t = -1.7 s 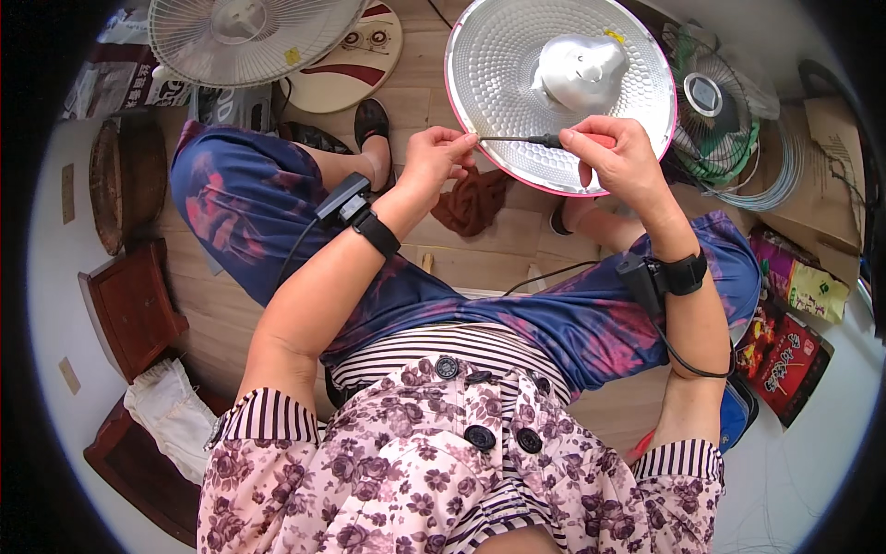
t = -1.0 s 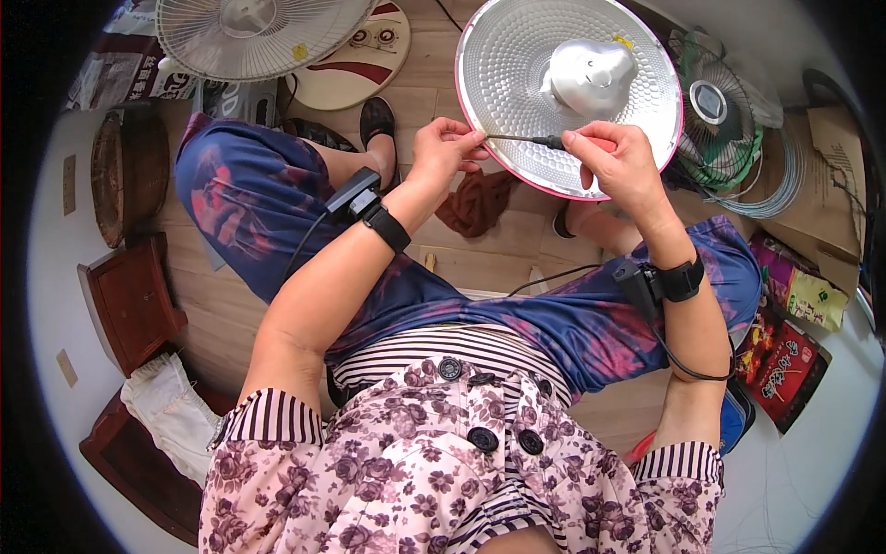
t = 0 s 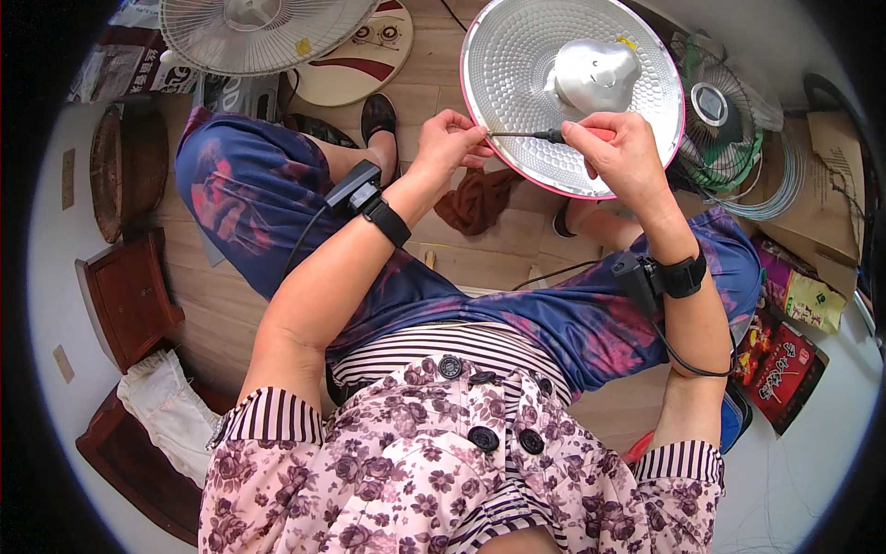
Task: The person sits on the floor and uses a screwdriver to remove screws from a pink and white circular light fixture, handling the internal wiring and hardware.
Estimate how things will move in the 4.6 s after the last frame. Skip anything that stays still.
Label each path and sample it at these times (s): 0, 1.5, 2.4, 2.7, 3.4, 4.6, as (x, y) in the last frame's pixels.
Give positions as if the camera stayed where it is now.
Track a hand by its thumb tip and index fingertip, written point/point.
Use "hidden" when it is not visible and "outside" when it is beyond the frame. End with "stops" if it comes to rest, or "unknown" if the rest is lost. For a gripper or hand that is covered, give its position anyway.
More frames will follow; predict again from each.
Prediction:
red and black screwdriver: (554, 136) (578, 136) (538, 122) (541, 118) (563, 114) (571, 129)
left hand: (485, 123)/(478, 125) (469, 114)/(456, 102) (449, 101)/(445, 99) (450, 102)/(448, 101) (464, 100)/(466, 96) (518, 135)/(524, 128)
right hand: (567, 126)/(570, 139) (588, 140)/(594, 157) (552, 117)/(554, 102) (556, 114)/(559, 107) (543, 121)/(548, 110) (531, 135)/(524, 147)

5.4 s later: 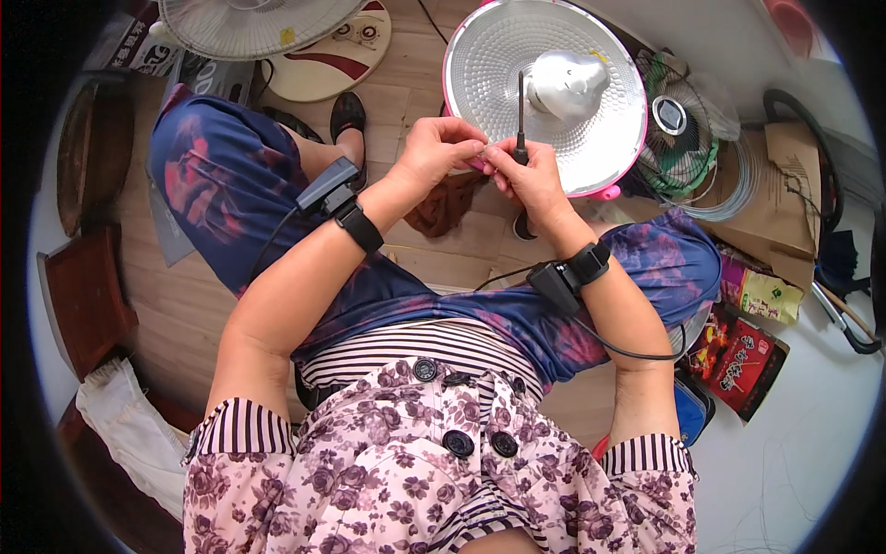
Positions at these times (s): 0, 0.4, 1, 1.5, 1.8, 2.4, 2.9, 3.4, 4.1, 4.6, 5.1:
red and black screwdriver: (521, 140) (524, 142) (512, 142) (507, 136) (501, 132) (483, 136) (508, 124) (505, 121) (514, 123) (506, 125) (502, 115)
small metal screw: (486, 147) (481, 151) (472, 152) (469, 143) (466, 139) (466, 135) hidden hidden hidden hidden hidden
left hand: (482, 140)/(484, 138) (475, 148)/(475, 145) (466, 149)/(465, 150) (463, 139)/(465, 142) (462, 136)/(462, 138) (460, 132)/(462, 137) (460, 118)/(443, 123) (458, 120)/(452, 127) (456, 121)/(435, 95) (454, 124)/(436, 96) (442, 113)/(431, 104)
right hand: (490, 145)/(489, 156) (492, 146)/(490, 160) (479, 149)/(482, 156) (474, 143)/(476, 152) (473, 140)/(477, 140) (472, 139)/(474, 132) (477, 136)/(479, 134) (475, 132)/(480, 130) (485, 134)/(490, 131) (481, 138)/(485, 139) (475, 128)/(480, 130)

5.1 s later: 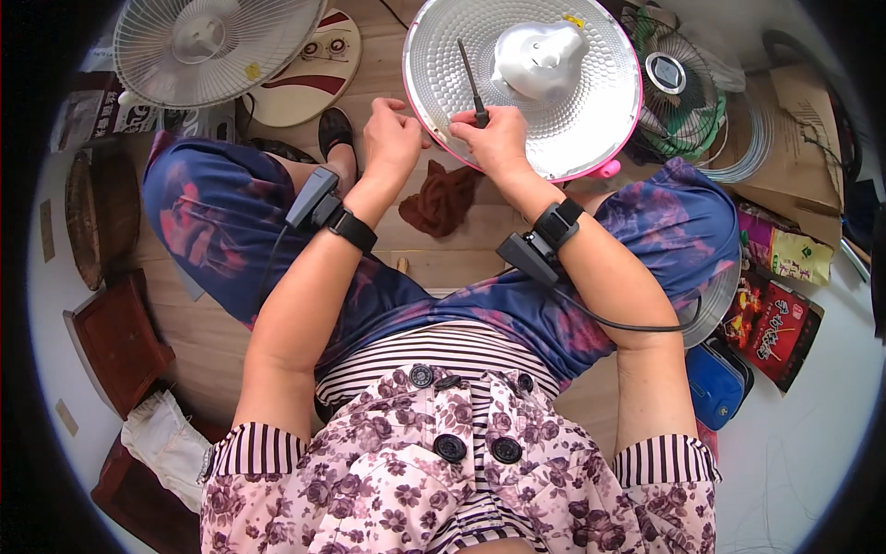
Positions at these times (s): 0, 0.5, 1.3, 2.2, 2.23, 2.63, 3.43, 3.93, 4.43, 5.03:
left hand: (419, 114)/(408, 107) (446, 137)/(426, 127) (447, 130)/(450, 129) (442, 124)/(453, 122) (442, 123)/(453, 122) (446, 122)/(455, 121) (447, 124)/(458, 126) (451, 129)/(459, 131) (447, 128)/(460, 130) (443, 123)/(457, 130)

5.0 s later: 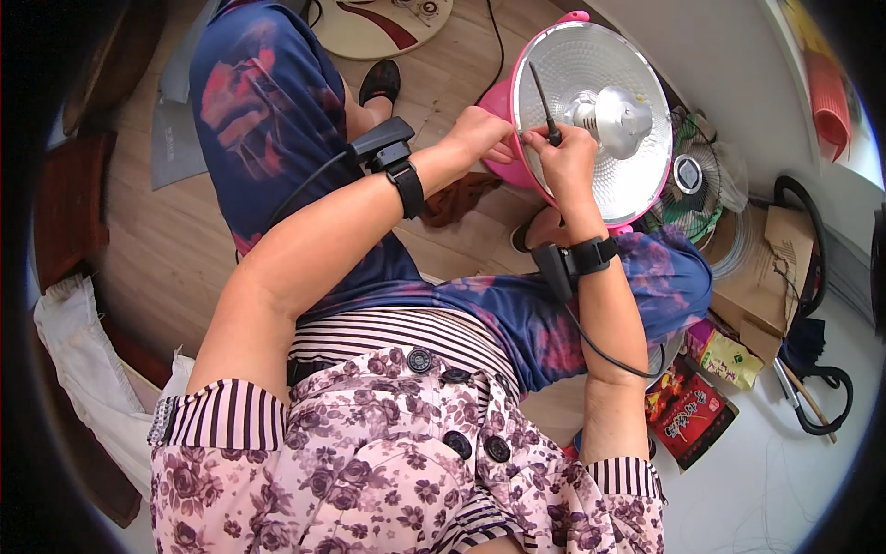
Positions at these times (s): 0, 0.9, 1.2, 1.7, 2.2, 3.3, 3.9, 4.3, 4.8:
red and black screwdriver: (551, 126) (560, 119) (557, 120) (557, 120) (556, 122) (560, 119) (599, 165) (577, 162) (576, 151)
left hand: (510, 127)/(516, 139) (515, 123)/(509, 135) (511, 119)/(514, 134) (507, 116)/(511, 135) (507, 118)/(494, 109) (513, 131)/(512, 121) stops
right hand: (529, 130)/(535, 131) (522, 129)/(528, 133) (522, 129)/(528, 133) (521, 129)/(527, 134) (519, 126)/(525, 129) (534, 123)/(539, 126) (617, 169)/(614, 161) (595, 165)/(593, 160) (595, 155)/(594, 143)

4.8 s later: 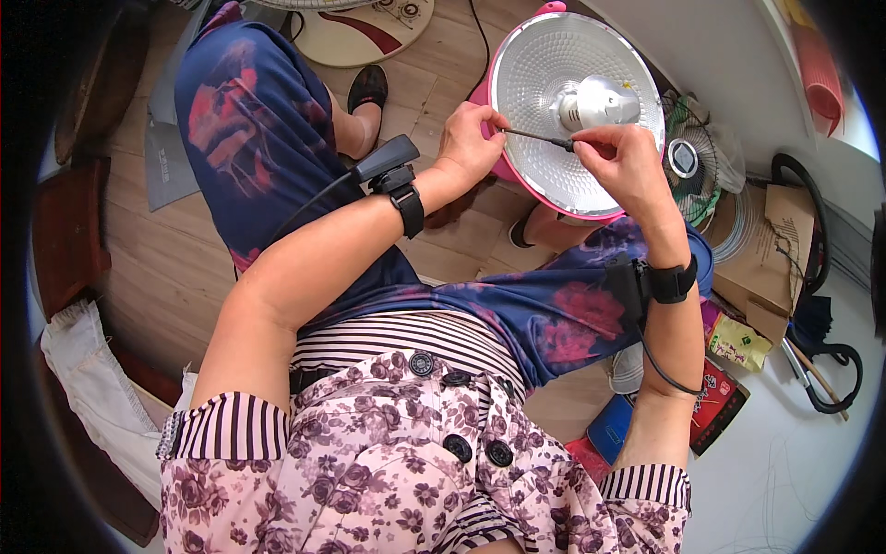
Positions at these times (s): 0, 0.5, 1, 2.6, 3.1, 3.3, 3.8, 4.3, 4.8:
red and black screwdriver: (563, 144) (569, 137) (570, 141) (551, 122) (543, 115) (544, 117) (546, 121) stops
left hand: (499, 131)/(500, 121) (502, 132)/(502, 121) (503, 131)/(503, 122) (502, 125)/(488, 99) (499, 123)/(477, 100) stops
right hand: (582, 146)/(581, 135) (586, 146)/(581, 126) (586, 151)/(580, 130) (554, 132)/(556, 117) (550, 132)/(554, 102) (549, 131)/(549, 104) (557, 129)/(551, 113) (550, 129)/(545, 118) (547, 135)/(545, 115)

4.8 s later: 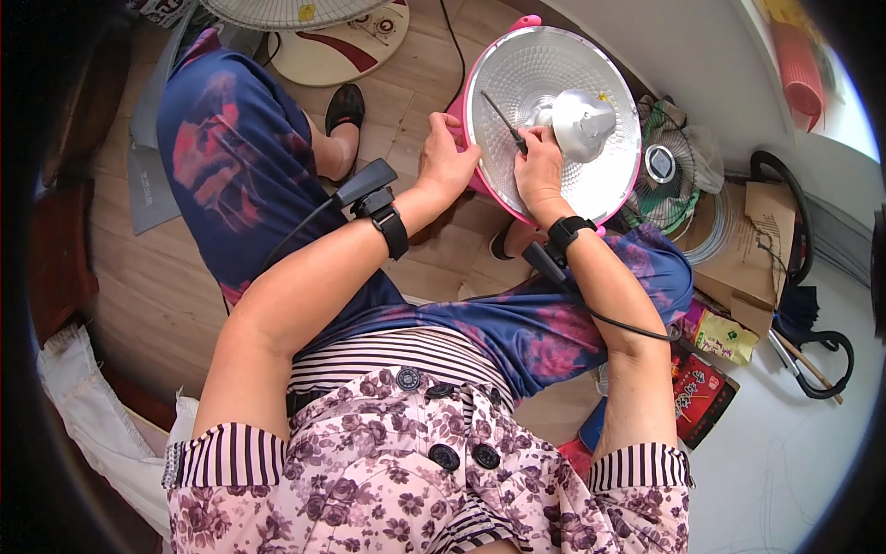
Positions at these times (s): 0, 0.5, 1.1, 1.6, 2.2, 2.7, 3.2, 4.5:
red and black screwdriver: (516, 137) (523, 146) (525, 153) (622, 148) (639, 152) (637, 156) (618, 132) (613, 137)
left hand: (475, 143)/(453, 120) (477, 143)/(455, 120) (477, 143)/(457, 121) (482, 136)/(489, 134) (480, 129)/(479, 122) (472, 121)/(473, 114) (482, 127)/(482, 120) (486, 128)/(487, 127)
right hand: (523, 148)/(520, 129) (530, 156)/(532, 129) (529, 164)/(530, 153) (598, 138)/(592, 141) (616, 145)/(609, 144) (617, 147)/(613, 145) (595, 124)/(596, 121) (597, 137)/(591, 126)

